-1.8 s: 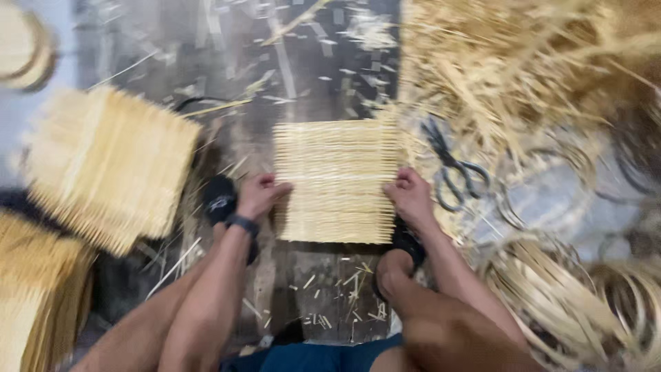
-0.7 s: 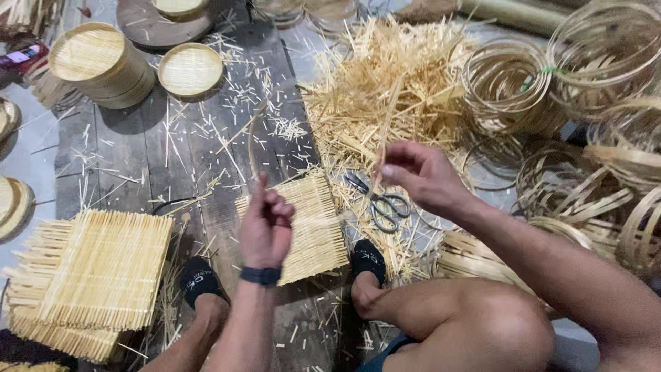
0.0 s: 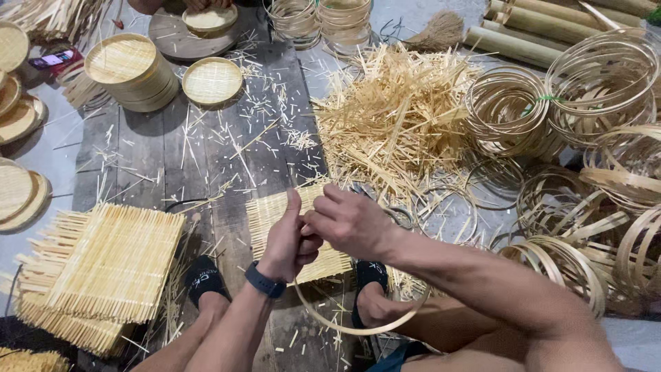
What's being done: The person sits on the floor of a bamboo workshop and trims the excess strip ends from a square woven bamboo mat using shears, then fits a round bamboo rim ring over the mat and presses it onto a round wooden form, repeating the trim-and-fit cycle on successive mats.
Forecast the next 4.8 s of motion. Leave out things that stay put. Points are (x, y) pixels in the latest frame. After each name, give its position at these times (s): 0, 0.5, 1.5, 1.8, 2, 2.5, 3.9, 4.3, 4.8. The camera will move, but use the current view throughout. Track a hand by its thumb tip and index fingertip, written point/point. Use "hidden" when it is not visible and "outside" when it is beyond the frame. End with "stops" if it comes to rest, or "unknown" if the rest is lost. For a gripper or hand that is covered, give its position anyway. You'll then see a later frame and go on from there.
square woven bamboo mat: (299, 234) (299, 234) (299, 234) (299, 234) (299, 234) (299, 234) (296, 239) (308, 231) (304, 250)
bamboo rim ring: (362, 279) (298, 180) (295, 216) (301, 236) (301, 238) (300, 238) (298, 248) (305, 243) (303, 248)
left hand: (289, 191)/(303, 231) (220, 188)/(237, 188) (242, 210)/(247, 211) (262, 238)/(258, 235) (262, 244)/(261, 242) (264, 243)/(262, 246) (260, 252)/(256, 250) (292, 209)/(293, 208) (294, 209)/(295, 211)
right hand: (310, 227)/(316, 218) (368, 142)/(348, 160) (337, 198)/(335, 195) (333, 221)/(335, 214) (334, 225)/(336, 218) (333, 223)/(338, 226) (328, 228)/(330, 225) (287, 289)/(281, 260) (302, 206)/(300, 205)

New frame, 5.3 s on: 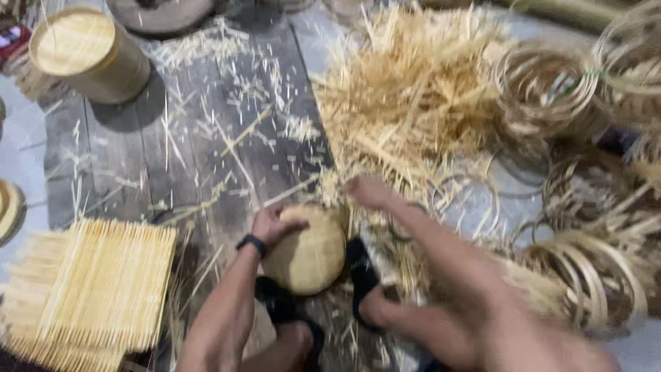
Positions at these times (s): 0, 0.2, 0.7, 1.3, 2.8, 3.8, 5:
square woven bamboo mat: (305, 249) (327, 219) (313, 238) (313, 241) (315, 247) stops
bamboo rim ring: (305, 249) (327, 217) hidden hidden hidden hidden hidden
round wooden form with handle: hidden (327, 248) (309, 237) (313, 241) (316, 248) (324, 251) (318, 254)
dark metal shears: (389, 205) (389, 205) (388, 205) (372, 220) (358, 218) (354, 219) (353, 223)
left hand: (306, 220)/(294, 212) (306, 237)/(303, 222) (335, 236)/(294, 214) (331, 261)/(321, 218) (332, 261)/(310, 211) (327, 276)/(331, 227) (329, 283)/(347, 246)
right hand: (347, 193)/(344, 195) (418, 200)/(430, 192) (401, 229)/(408, 214) (357, 240)/(363, 248) (372, 224)/(379, 211) (376, 224)/(383, 208) (368, 225)/(373, 209)

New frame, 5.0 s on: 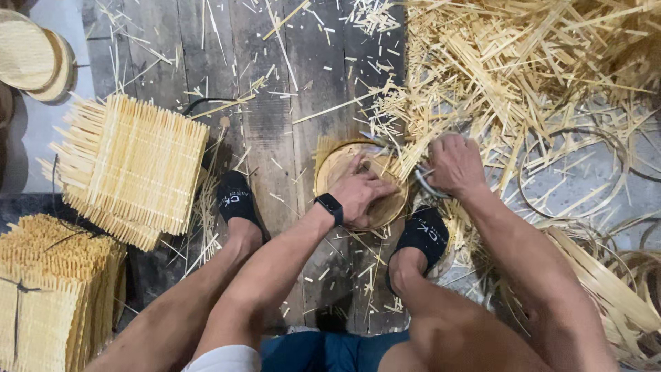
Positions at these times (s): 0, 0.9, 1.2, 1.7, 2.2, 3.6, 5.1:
square woven bamboo mat: (360, 184) (362, 185) (363, 188) (365, 192) (368, 199) (354, 191) (338, 183)
bamboo rim ring: hidden hidden hidden hidden hidden (355, 192) (338, 183)
round wooden form with handle: (360, 185) (362, 185) (363, 188) (365, 192) (367, 200) (352, 186) (433, 175)
dark metal shears: (411, 163) (428, 165) (415, 161) (437, 163) (473, 145) stops
left hand: (363, 224)/(396, 190) (372, 209)/(387, 167) (363, 210)/(397, 180) (370, 209)/(393, 183) (370, 148)/(367, 145) (320, 184)/(325, 183) (309, 181)/(309, 166)
right hand: (430, 169)/(443, 151) (441, 168)/(451, 156) (437, 173)/(448, 152) (449, 173)/(457, 161) (436, 171)/(435, 171) (399, 201)/(396, 203) (455, 187)/(443, 168)

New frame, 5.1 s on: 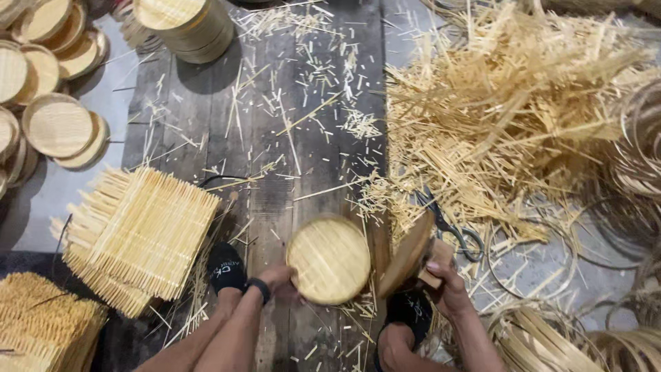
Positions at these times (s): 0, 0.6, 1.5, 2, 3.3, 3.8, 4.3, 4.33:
square woven bamboo mat: (328, 259) (263, 35) hidden hidden hidden hidden hidden hidden
bamboo rim ring: (328, 259) (263, 35) hidden hidden hidden hidden hidden hidden
round wooden form with handle: (413, 254) (360, 249) (340, 237) (340, 237) hidden hidden hidden hidden
square woven bamboo mat with long strip ends: (155, 232) (155, 232) (179, 210) (220, 169) (336, 246) stops
bamboo rim ring: hidden hidden hidden hidden (540, 254) (560, 203) (427, 370) (423, 365)
left hand: (302, 257)/(302, 243) (327, 234)/(323, 229) (216, 232)/(209, 223) (254, 234)/(253, 219) (267, 240)/(244, 230) (406, 236)/(419, 234) (373, 229)/(402, 293) (368, 228)/(396, 294)
right hand: (432, 265)/(421, 249) (399, 247)/(382, 242) (383, 252)/(375, 256) (402, 241)/(390, 241) (515, 268)/(518, 261) outside/(648, 239) (398, 306)/(399, 291) (391, 307)/(394, 294)

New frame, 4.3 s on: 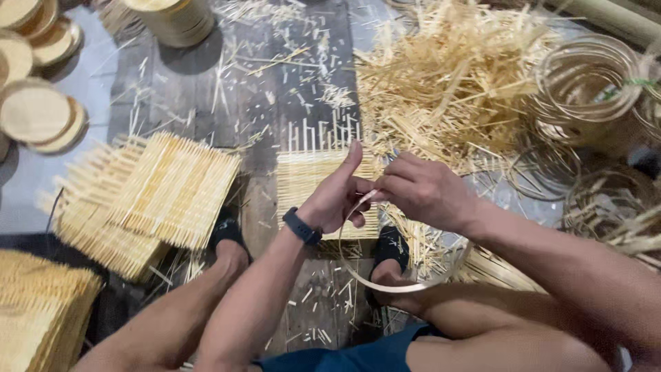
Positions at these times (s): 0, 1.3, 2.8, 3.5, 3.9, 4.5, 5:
round wooden form with handle: hidden hidden hidden hidden hidden (336, 220) (330, 196)
square woven bamboo mat with long strip ends: (320, 192) (320, 192) (320, 192) (329, 181) (326, 197) (336, 188) (339, 188)
bamboo rim ring: (403, 240) (334, 164) (330, 201) (337, 196) (330, 207) (333, 193) hidden
left hand: (355, 145)/(379, 199) (280, 141)/(284, 151) (292, 201)/(288, 195) (326, 165)/(328, 164) (325, 167)/(324, 173) (329, 184)/(322, 171) (332, 214)/(312, 187)
right hand: (376, 200)/(378, 187) (389, 147)/(378, 157) (367, 193)/(370, 189) (308, 242)/(309, 210) (334, 175)/(335, 167) (410, 173)/(417, 175) (413, 217)/(424, 199)

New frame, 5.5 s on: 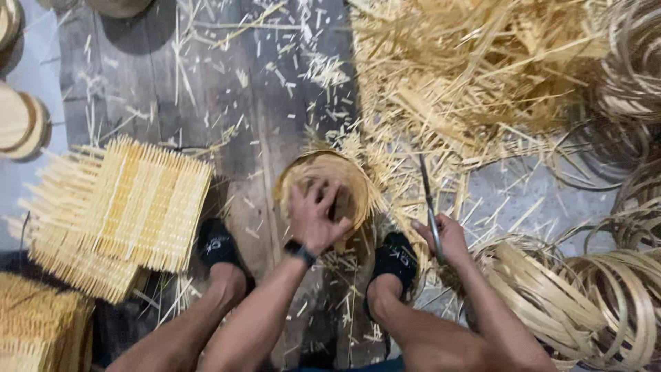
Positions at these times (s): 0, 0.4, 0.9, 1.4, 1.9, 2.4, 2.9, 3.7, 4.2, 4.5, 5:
round wooden form with handle: (325, 196) (328, 202) (338, 211) (340, 214) (339, 206) (340, 208) (340, 211) (339, 202) (336, 208) stops
dark metal shears: (431, 212) (412, 202) (395, 212) (397, 200) (393, 192) (387, 191) (388, 189) (384, 180) (401, 187) (396, 188) (392, 181)
square woven bamboo mat with long strip ends: (325, 194) (328, 203) (338, 211) (340, 216) (339, 206) (337, 206) (337, 209) (337, 203) (336, 206) stops
left hand: (343, 219)/(334, 183) (343, 221)/(312, 179) (353, 226)/(324, 183) (345, 238)/(339, 185) (358, 236)/(323, 182) (352, 235)/(331, 186) (342, 244)/(346, 192) (366, 211)/(341, 183) (353, 235)/(356, 200) (348, 236)/(351, 195) (357, 231)/(334, 182)
right hand: (414, 227)/(429, 234) (384, 217)/(387, 228) (396, 223)/(419, 210) (405, 207)/(419, 199) (406, 200)/(418, 190) (398, 204)/(413, 189) (407, 198)/(416, 186) (398, 191)/(415, 176) (412, 193)/(417, 182) (410, 197)/(415, 185) (414, 189)/(414, 179)

